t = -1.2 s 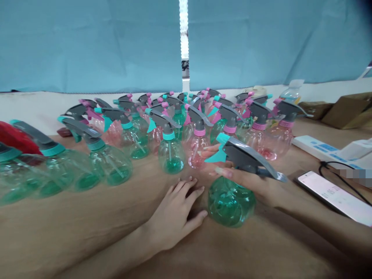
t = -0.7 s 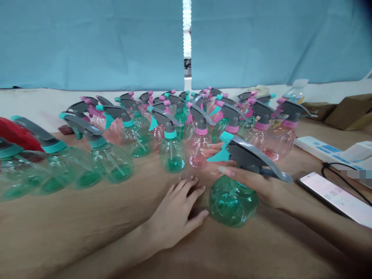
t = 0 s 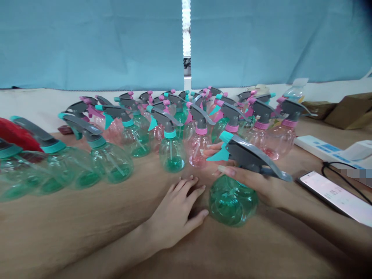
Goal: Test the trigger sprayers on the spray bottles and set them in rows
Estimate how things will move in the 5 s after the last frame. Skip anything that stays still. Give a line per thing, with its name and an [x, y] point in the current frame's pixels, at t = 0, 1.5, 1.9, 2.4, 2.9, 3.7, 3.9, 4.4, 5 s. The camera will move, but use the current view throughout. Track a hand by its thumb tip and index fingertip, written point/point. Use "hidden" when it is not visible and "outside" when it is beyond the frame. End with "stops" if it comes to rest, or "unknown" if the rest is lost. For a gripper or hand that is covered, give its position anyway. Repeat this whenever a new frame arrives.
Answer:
green spray bottle: [234, 188] hidden [234, 188] [234, 187] [233, 187] [235, 187] [235, 187] [235, 187] [211, 192]
left hand: [206, 214]/[206, 189] [206, 214]/[206, 189] [206, 213]/[206, 189] [206, 213]/[206, 189] [206, 213]/[206, 189] [206, 213]/[207, 188] [206, 212]/[207, 188] [206, 213]/[206, 189] [199, 216]/[186, 175]

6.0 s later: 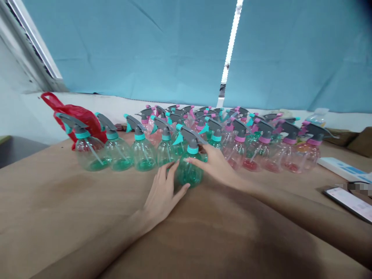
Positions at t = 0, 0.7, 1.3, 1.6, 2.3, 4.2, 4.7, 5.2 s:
green spray bottle: [191, 161] [191, 150] [189, 145] stops
green spray bottle: [216, 141] [216, 141] [216, 141] [216, 141] [225, 159] [285, 166] stops
left hand: [187, 182]/[182, 162] [185, 188]/[188, 174] [186, 190]/[187, 175] [192, 195]/[196, 180] [211, 194]/[207, 171] [254, 203]/[247, 182] stops
right hand: [188, 159]/[193, 148] [187, 145]/[193, 138] [196, 150]/[204, 136] [225, 148]/[230, 141] [220, 166]/[226, 154] [272, 155]/[275, 159] [269, 154]/[267, 154] [270, 153]/[268, 156]

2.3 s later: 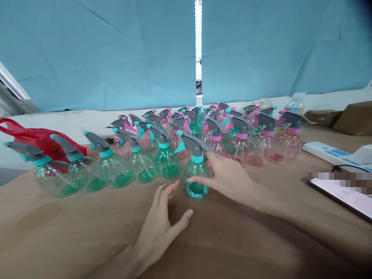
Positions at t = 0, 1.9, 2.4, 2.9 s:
green spray bottle: [198, 168] [257, 169] stops
left hand: [185, 209]/[179, 184] [236, 209]/[229, 185] stops
right hand: [190, 178]/[201, 161] [243, 157]/[247, 161] [240, 157]/[239, 157] [241, 156]/[241, 158]

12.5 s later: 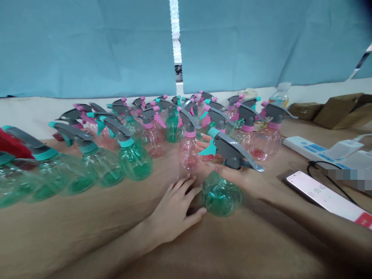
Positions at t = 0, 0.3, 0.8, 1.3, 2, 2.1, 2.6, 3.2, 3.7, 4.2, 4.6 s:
green spray bottle: [224, 180] [224, 180] [224, 180] [225, 181] [224, 181] [224, 182] [225, 180] [164, 161] [164, 152] [163, 148] [163, 148]
left hand: [204, 212]/[202, 189] [204, 212]/[202, 189] [204, 211]/[202, 189] [205, 211]/[203, 189] [205, 212]/[202, 189] [205, 211]/[202, 189] [195, 217]/[194, 194] [151, 233]/[157, 208] [152, 232]/[157, 207] [152, 228]/[159, 205] [171, 212]/[176, 193]
right hand: [211, 164]/[212, 170] [210, 165]/[211, 171] [216, 167]/[219, 170] [217, 167]/[218, 169] [206, 167]/[215, 173] [206, 171]/[217, 173] [225, 203]/[228, 174] [157, 178]/[169, 152] [155, 164]/[167, 143] [183, 160]/[186, 155] [185, 151]/[195, 134]

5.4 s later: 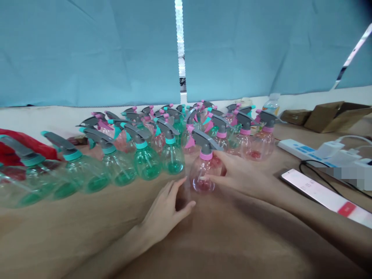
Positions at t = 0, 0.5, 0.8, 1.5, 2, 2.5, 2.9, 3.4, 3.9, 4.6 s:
pink spray bottle: [205, 166] [216, 189] [224, 189] [226, 175] [225, 171] stops
left hand: [191, 201]/[187, 180] [219, 221]/[205, 181] [225, 222]/[212, 182] [214, 214]/[206, 180] [208, 207]/[205, 185] stops
right hand: [205, 176]/[209, 162] [225, 207]/[215, 174] [215, 187]/[207, 157] [211, 165]/[207, 150] [214, 159]/[217, 159] [225, 161]/[226, 160] unknown

